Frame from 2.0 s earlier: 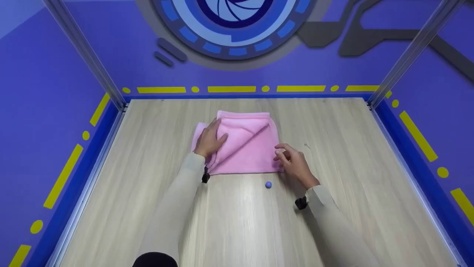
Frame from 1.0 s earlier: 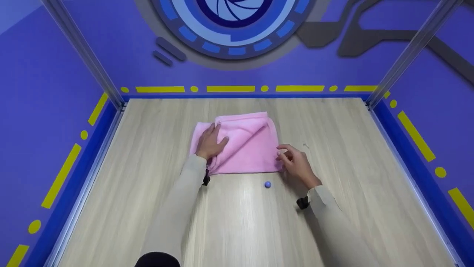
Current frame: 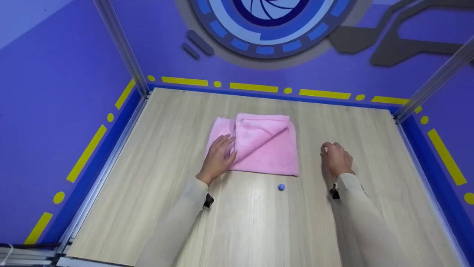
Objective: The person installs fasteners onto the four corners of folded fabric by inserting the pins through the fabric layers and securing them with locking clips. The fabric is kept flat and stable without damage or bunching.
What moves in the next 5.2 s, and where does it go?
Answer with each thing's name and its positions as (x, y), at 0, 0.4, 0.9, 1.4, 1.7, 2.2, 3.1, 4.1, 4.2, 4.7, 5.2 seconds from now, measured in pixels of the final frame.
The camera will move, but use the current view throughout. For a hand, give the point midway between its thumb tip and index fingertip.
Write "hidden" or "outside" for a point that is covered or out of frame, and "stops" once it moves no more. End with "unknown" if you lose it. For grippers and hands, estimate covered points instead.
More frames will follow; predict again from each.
small fastener pin: hidden hidden hidden (331, 157) hidden hidden (320, 157) (297, 148) (296, 148) hidden hidden
left hand: (238, 147) (236, 151) (268, 167) (295, 183) (297, 184) (296, 182) (290, 165) stops
right hand: (324, 153) (325, 155) (326, 156) (328, 161) (332, 163) (333, 162) (317, 158) (294, 151) (292, 151) (289, 151) (288, 153)

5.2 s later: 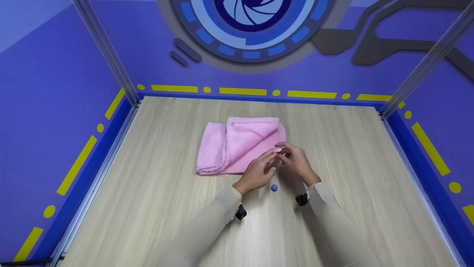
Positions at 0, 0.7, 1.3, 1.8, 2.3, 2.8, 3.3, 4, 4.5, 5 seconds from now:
small blue fastener cap: (274, 188) (274, 188) (275, 188) (275, 187) (264, 161) (262, 151) (268, 152) (270, 154) stops
left hand: (278, 163) (278, 168) (280, 193) (279, 192) (271, 164) (267, 153) (273, 154) (274, 155) stops

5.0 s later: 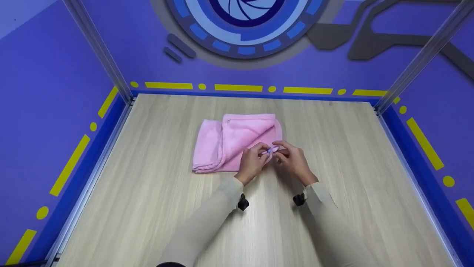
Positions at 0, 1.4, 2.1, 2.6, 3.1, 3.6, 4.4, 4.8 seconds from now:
small blue fastener cap: (270, 151) (276, 166) stops
left hand: (273, 154) (253, 148) (238, 129) (229, 122) (229, 120) (229, 123) (234, 122) (252, 124)
right hand: (276, 152) (282, 171) (294, 156) (299, 151) (304, 152) (310, 156) stops

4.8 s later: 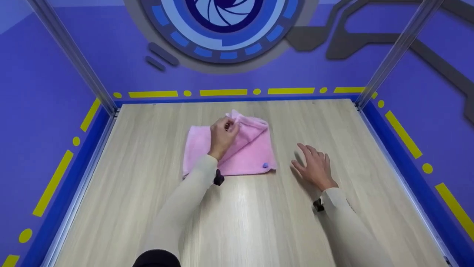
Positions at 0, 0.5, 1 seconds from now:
left hand: (239, 127) (263, 153) (269, 170)

